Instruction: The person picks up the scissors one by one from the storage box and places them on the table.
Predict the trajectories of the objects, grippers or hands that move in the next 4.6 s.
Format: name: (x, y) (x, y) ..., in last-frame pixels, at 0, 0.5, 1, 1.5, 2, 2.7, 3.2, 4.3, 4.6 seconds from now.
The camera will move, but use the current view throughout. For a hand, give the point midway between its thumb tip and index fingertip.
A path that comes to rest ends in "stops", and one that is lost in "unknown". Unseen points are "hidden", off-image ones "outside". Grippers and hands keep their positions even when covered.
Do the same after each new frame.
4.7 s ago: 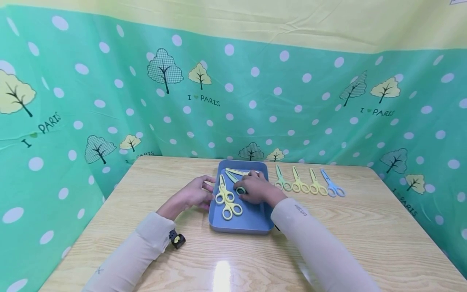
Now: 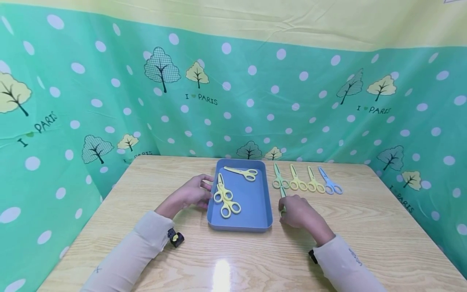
yellow scissors: (222, 189) (222, 189) (222, 189) (222, 189) (221, 187) (236, 189) stops
right hand: (279, 217) (278, 210) (257, 191) (229, 197) (218, 205) (231, 206) stops

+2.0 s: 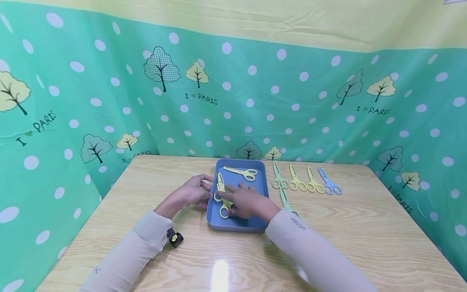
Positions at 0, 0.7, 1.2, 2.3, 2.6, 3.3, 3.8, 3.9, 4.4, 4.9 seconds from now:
yellow scissors: (221, 187) (236, 189) (237, 189) (237, 190) (237, 189) (237, 187) (240, 183) (241, 182) (258, 176) (275, 177)
right hand: (217, 205) (231, 207) (232, 201) (233, 201) (233, 204) (233, 205) (238, 201) (239, 200) (253, 193) (268, 193)

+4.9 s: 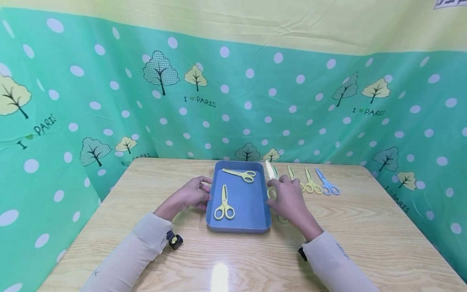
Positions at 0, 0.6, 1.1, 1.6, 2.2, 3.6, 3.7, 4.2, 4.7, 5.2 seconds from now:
yellow scissors: (273, 178) (293, 183) (302, 198) (303, 205) (302, 205) hidden hidden hidden hidden (302, 205)
yellow scissors: (241, 174) (241, 174) (241, 174) (241, 174) (241, 174) (241, 174) (241, 174) (239, 174) (241, 177) (239, 183)
right hand: (266, 193) (286, 201) (299, 214) (298, 222) (298, 220) (242, 179) (240, 179) (237, 182) (239, 189) (235, 195)

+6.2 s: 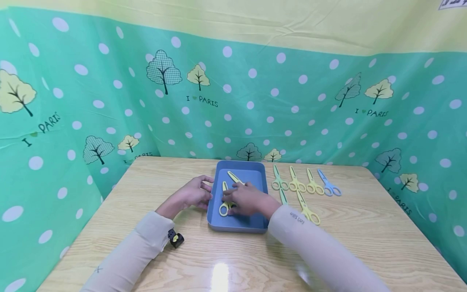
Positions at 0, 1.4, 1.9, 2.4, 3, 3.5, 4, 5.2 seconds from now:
yellow scissors: (239, 182) (239, 183) (239, 182) (240, 176) (250, 173) (266, 173) (284, 174) (323, 198)
right hand: (221, 208) (235, 194) (234, 195) (237, 193) (245, 190) (261, 189) (277, 190) (317, 213)

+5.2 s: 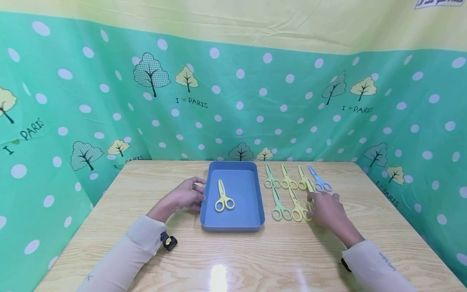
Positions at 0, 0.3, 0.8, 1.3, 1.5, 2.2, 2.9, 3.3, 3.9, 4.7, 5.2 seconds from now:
yellow scissors: (312, 194) (313, 198) (315, 202) (314, 202) (314, 202) (317, 206) stops
right hand: (308, 209) (310, 214) (311, 219) (311, 218) (311, 218) (306, 206) (274, 192) (251, 192) (224, 201) (212, 208) (215, 208)

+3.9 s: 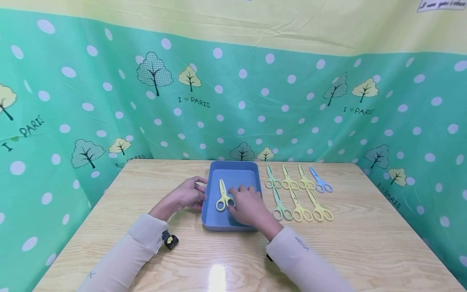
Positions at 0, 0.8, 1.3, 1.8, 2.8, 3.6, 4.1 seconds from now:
yellow scissors: (224, 196) (223, 194) (224, 194) (226, 193) (236, 193) (248, 180) (272, 177)
right hand: (225, 201) (214, 208) (216, 207) (216, 207) (226, 206) (240, 196) (264, 194)

